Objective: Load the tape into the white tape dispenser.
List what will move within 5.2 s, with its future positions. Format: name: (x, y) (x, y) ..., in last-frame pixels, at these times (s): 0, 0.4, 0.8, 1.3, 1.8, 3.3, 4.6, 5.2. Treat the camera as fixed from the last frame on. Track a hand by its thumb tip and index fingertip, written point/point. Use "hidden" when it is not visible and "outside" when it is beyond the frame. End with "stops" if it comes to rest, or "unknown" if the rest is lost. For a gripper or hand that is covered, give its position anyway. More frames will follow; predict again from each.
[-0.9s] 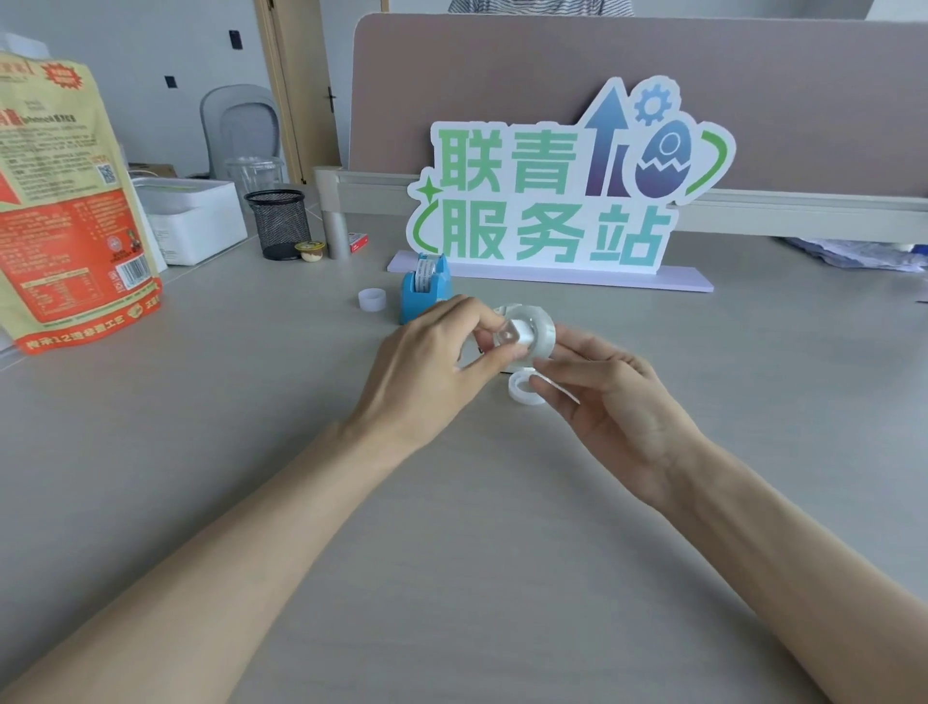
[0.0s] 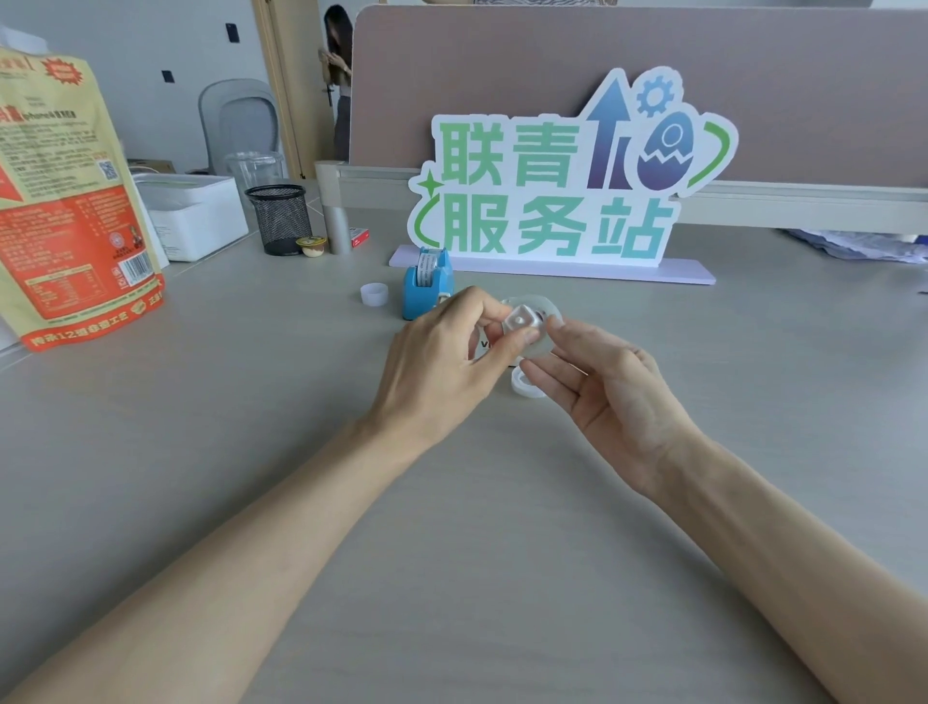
clear tape roll: (532, 324) (532, 326) (547, 323) (540, 329) (542, 318) (538, 325) (495, 301) (504, 305)
white plastic tape spindle: (522, 322) (525, 325) (548, 315) (538, 326) (541, 319) hidden (494, 306) (503, 308)
left hand: (532, 322)/(505, 324) (531, 329)/(508, 325) (505, 298)/(506, 311) (538, 325)/(546, 338) (539, 318)/(535, 330) (502, 311)/(508, 322) (474, 292)/(475, 293) (483, 295)/(479, 299)
right hand: (549, 326)/(525, 328) (535, 330)/(519, 337) (561, 316)/(543, 325) (545, 338)/(520, 342) (548, 330)/(533, 331) (544, 334)/(547, 321) (523, 301)/(511, 273) (534, 300)/(518, 284)

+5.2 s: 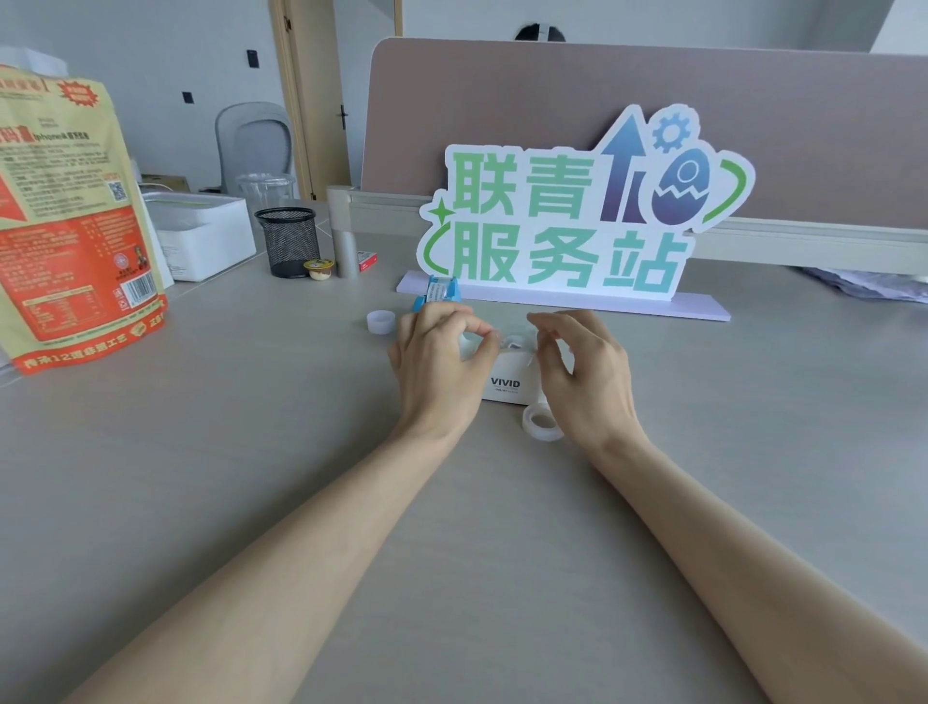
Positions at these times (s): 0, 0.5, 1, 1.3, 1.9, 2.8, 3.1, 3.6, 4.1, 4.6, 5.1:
clear tape roll: (516, 341) (509, 341) (509, 343) (509, 343) (509, 343) (511, 342) (550, 338) (517, 343) (517, 318) stops
white tape dispenser: (505, 375) (505, 375) (505, 375) (505, 375) (505, 375) (491, 368) (529, 358) (515, 359) (515, 333) stops
thin white tape ring: (542, 422) (542, 422) (542, 422) (542, 422) (542, 422) (542, 422) (542, 422) (542, 422) (542, 422) (588, 369) (580, 348)
left hand: (494, 330)/(490, 334) (483, 331)/(486, 334) (424, 312)/(430, 314) (401, 311)/(408, 320) (402, 322)/(408, 335) (410, 356)/(438, 336) (429, 370)/(464, 345) (508, 378)/(499, 380) (504, 344)/(482, 355) (488, 371)/(481, 343) (501, 378)/(495, 357)
right hand: (548, 337)/(531, 319) (547, 345)/(525, 333) (546, 338)/(532, 321) (540, 341)/(530, 325) (539, 339)/(531, 325) (494, 376)/(523, 333) (523, 345)/(562, 334) (516, 353)/(529, 337) (537, 339)/(533, 334) (564, 381)/(577, 345) (590, 360)/(591, 342)

